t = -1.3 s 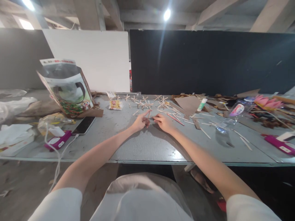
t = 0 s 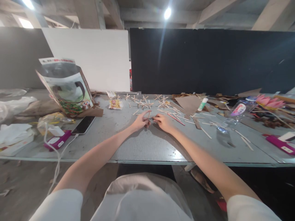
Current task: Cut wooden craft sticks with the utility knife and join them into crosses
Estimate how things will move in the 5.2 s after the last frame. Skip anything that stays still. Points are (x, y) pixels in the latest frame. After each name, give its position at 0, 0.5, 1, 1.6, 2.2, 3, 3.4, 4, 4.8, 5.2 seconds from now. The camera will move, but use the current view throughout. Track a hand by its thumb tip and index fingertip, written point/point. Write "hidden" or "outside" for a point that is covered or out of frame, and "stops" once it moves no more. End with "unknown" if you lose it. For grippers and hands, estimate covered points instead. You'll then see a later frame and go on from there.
left hand: (148, 124)/(151, 111) (149, 124)/(151, 111) (151, 122)/(151, 112) (151, 122)/(150, 111) (153, 121)/(150, 112) (151, 120)/(151, 114) (151, 118)/(152, 114) (151, 116)/(152, 111) (149, 114)/(148, 113) (150, 114)/(147, 115)

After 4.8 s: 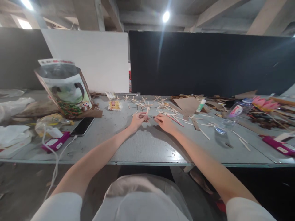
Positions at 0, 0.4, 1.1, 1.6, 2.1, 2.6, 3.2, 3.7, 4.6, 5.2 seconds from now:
wooden craft stick: (147, 112) (147, 112) (151, 114) (151, 115) (151, 116) stops
left hand: (149, 115)/(147, 114) (149, 115)/(147, 116) (152, 118)/(150, 119) (152, 119)/(150, 120) (153, 122)/(150, 123) (153, 121)/(151, 123) (152, 120)/(150, 122) (152, 120)/(150, 121) stops

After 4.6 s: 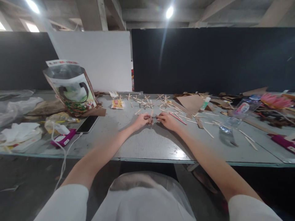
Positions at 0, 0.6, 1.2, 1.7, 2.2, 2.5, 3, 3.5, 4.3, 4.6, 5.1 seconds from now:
wooden craft stick: (152, 115) (151, 116) (151, 116) (147, 114) (150, 118) (151, 121) (151, 121) (153, 122) stops
utility knife: (158, 118) (157, 119) (157, 118) (157, 118) (157, 117) (159, 113) (158, 114) (161, 116) stops
left hand: (154, 119)/(152, 120) (153, 120)/(151, 118) (153, 119)/(150, 117) (149, 115)/(147, 114) (152, 117)/(149, 117) (153, 118)/(150, 118) (154, 118)/(150, 118) (155, 123)/(153, 122) (155, 120)/(153, 122) stops
right hand: (157, 119)/(153, 119) (157, 119)/(153, 119) (156, 119)/(153, 119) (156, 118)/(153, 118) (157, 118)/(154, 118) (160, 113)/(158, 117) (159, 114)/(158, 118) (157, 116)/(159, 117) stops

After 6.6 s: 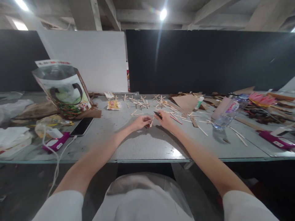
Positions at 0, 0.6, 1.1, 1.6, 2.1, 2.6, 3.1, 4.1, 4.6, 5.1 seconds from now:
utility knife: (158, 115) (158, 115) (158, 115) (157, 116) (158, 116) (158, 116) (157, 116) (157, 117) (154, 120) (151, 121)
left hand: (154, 120)/(152, 123) (152, 119)/(150, 120) (150, 119)/(149, 119) (150, 117)/(148, 120) (151, 118)/(148, 120) (151, 119)/(149, 121) (151, 119)/(148, 121) (146, 121)/(146, 122) stops
right hand: (154, 115)/(156, 117) (154, 115)/(157, 117) (154, 116)/(157, 119) (154, 116)/(156, 119) (154, 116)/(156, 119) (154, 116)/(156, 118) (154, 116)/(156, 119) (161, 121)/(157, 118) (155, 122)/(152, 119) (153, 123)/(151, 123)

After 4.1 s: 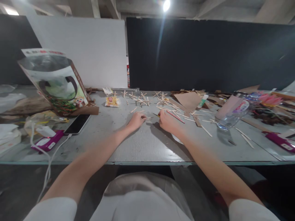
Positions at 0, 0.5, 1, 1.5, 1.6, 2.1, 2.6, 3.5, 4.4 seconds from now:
utility knife: (158, 115) (155, 119) (152, 120) (151, 120) (152, 120) (150, 121) stops
right hand: (162, 120)/(158, 116) (156, 120)/(153, 117) (153, 122)/(151, 121) (153, 121)/(151, 122) (153, 121)/(151, 122) (152, 123)/(150, 123) (153, 125)/(149, 123) (151, 124)/(149, 124) (151, 126)/(148, 122)

